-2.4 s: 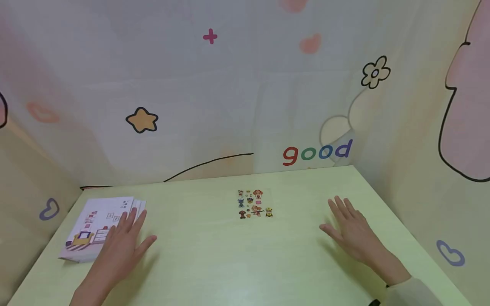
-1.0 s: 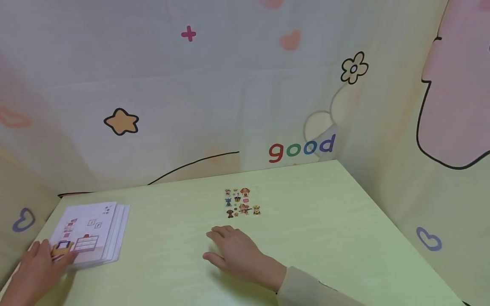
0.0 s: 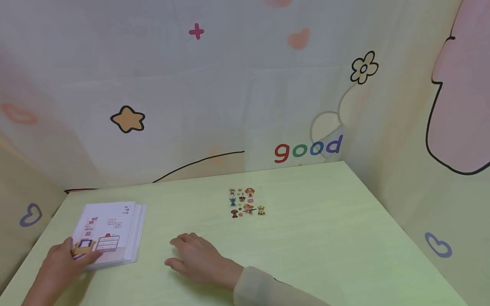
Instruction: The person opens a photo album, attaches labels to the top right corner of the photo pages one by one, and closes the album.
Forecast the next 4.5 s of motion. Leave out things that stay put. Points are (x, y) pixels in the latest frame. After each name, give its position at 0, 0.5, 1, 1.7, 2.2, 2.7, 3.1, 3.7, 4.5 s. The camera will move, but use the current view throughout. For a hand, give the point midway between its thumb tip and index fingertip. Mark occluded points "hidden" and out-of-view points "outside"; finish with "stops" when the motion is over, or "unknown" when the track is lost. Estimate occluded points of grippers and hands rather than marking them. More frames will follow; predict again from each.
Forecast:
white photo album: (106, 235) (124, 239) (136, 243) (148, 247) (158, 250) (171, 254) (181, 257) (193, 261) (201, 266)
left hand: (99, 238) (117, 244) (128, 248) (135, 250) (145, 255) (156, 259) (166, 262) (178, 265) (187, 270)
right hand: (178, 246) (169, 244) (164, 250) (176, 253) (189, 254) (200, 257) (209, 262) (220, 268) (229, 276)

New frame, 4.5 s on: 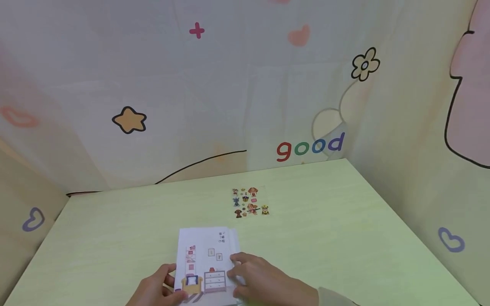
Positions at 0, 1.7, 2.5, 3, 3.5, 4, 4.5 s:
left hand: (192, 272) (214, 264) (233, 278) (239, 278) (242, 283) (241, 276) (237, 271)
right hand: (235, 276) (237, 267) (237, 261) (238, 258) (237, 256) (232, 250) (232, 242)

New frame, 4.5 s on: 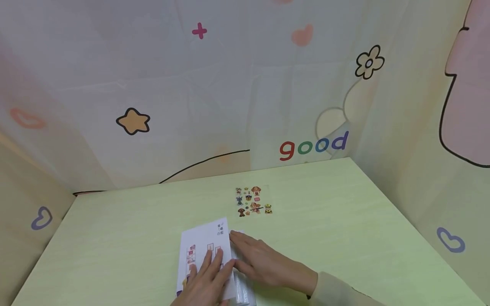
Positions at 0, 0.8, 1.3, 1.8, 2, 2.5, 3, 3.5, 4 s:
white photo album: (214, 268) (217, 267) (224, 265) (235, 265) (239, 265) (235, 265) (230, 266) (224, 267) (217, 266)
left hand: (240, 270) (234, 264) (227, 257) (229, 252) (228, 253) (214, 258) (214, 259) (196, 262) (169, 261)
right hand: (235, 241) (228, 257) (237, 255) (251, 254) (258, 254) (260, 251) (256, 248) (252, 250) unknown

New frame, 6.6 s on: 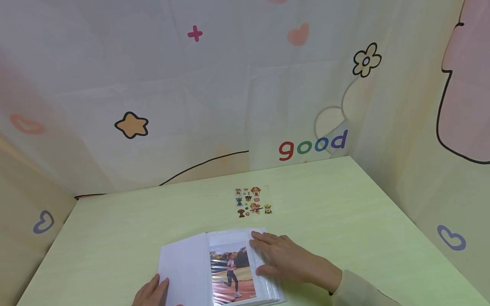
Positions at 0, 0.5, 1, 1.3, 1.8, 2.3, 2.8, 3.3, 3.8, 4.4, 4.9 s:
clear cartoon sticker sheet: (253, 202) (253, 202) (253, 202) (253, 202) (253, 202) (253, 202) (253, 202) (253, 201) (257, 202) (270, 206) (280, 210)
small pink puppy sticker: (238, 192) (238, 192) (238, 192) (238, 192) (238, 192) (238, 192) (238, 192) (238, 192) (242, 193) (254, 196) (263, 200)
left hand: (184, 285) (189, 280) (197, 274) (200, 269) (205, 265) (213, 257) (217, 247) (224, 241) (233, 235) (246, 232) (255, 232)
right hand: (255, 248) (255, 246) (257, 242) (258, 239) (260, 233) (266, 217) (266, 207) (261, 206) (264, 207) (278, 211) (288, 214)

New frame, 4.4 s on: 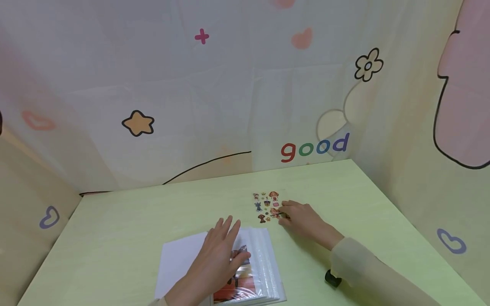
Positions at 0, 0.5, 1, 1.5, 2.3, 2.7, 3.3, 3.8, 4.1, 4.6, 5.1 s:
clear cartoon sticker sheet: (271, 207) (281, 211) (290, 219) (299, 230) (306, 241) (308, 248) (312, 254) stops
small pink puppy sticker: (256, 196) (265, 201) (273, 208) (281, 218) (287, 228) (288, 235) (292, 238) stops
left hand: (247, 231) (256, 231) (263, 233) (274, 235) (279, 236) (283, 239) (286, 242) (289, 242) (291, 241) stops
right hand: (279, 211) (289, 215) (297, 223) (306, 235) (312, 247) (313, 253) (311, 245) (291, 231) stops

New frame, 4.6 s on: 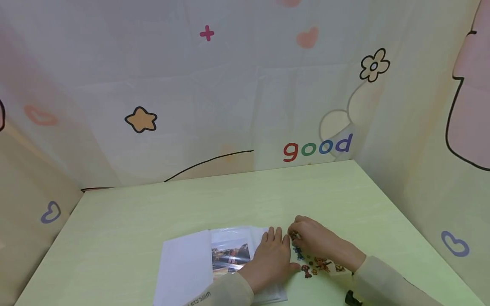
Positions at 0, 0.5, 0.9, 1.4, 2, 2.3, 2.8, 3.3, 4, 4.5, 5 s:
right hand: (290, 232) (289, 233) (289, 232) (289, 232) (290, 230) (290, 229) (291, 229) (293, 229) (295, 227) (296, 224) (295, 218)

